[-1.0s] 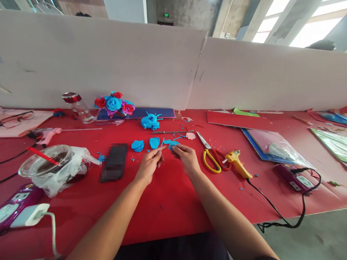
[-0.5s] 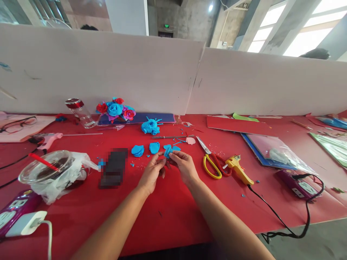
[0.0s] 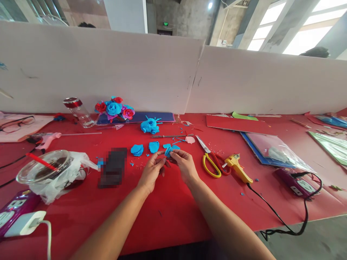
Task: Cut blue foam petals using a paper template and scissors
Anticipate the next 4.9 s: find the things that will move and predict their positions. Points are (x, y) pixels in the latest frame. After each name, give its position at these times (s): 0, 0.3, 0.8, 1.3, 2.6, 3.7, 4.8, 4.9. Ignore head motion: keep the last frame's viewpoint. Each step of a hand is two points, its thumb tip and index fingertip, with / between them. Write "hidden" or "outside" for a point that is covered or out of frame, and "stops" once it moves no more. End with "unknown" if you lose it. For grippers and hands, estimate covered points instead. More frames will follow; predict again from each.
yellow hot glue gun: (236, 166) (236, 166) (236, 166) (236, 166) (250, 155) (179, 156) stops
small blue foam petal: (168, 151) (168, 151) (168, 151) (168, 152) (170, 160) stops
left hand: (167, 158)/(166, 155) (168, 157)/(166, 155) (166, 158)/(165, 154) (165, 157)/(164, 155) (164, 161)/(165, 160) (162, 165)/(170, 161) stops
right hand: (170, 152)/(169, 153) (168, 155)/(169, 153) (168, 155)/(169, 155) (168, 155)/(168, 155) (239, 160)/(237, 159) (176, 161)/(181, 164) (176, 162)/(180, 165) (178, 164)/(183, 167)

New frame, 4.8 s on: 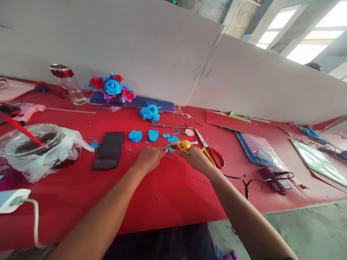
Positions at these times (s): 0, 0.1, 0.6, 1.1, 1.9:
yellow hot glue gun: (183, 146) (185, 147) (210, 153) (223, 157) (226, 159)
thin blue stick: (165, 149) (165, 150) (165, 148) (158, 139) (151, 132)
left hand: (161, 154)/(170, 151) (161, 154)/(169, 151) (162, 154)/(169, 151) (157, 140)/(158, 139) (151, 136)/(150, 138)
right hand: (177, 152)/(180, 155) (179, 153)/(182, 157) (204, 156)/(204, 153) (205, 149)/(201, 146) (173, 141)/(169, 142)

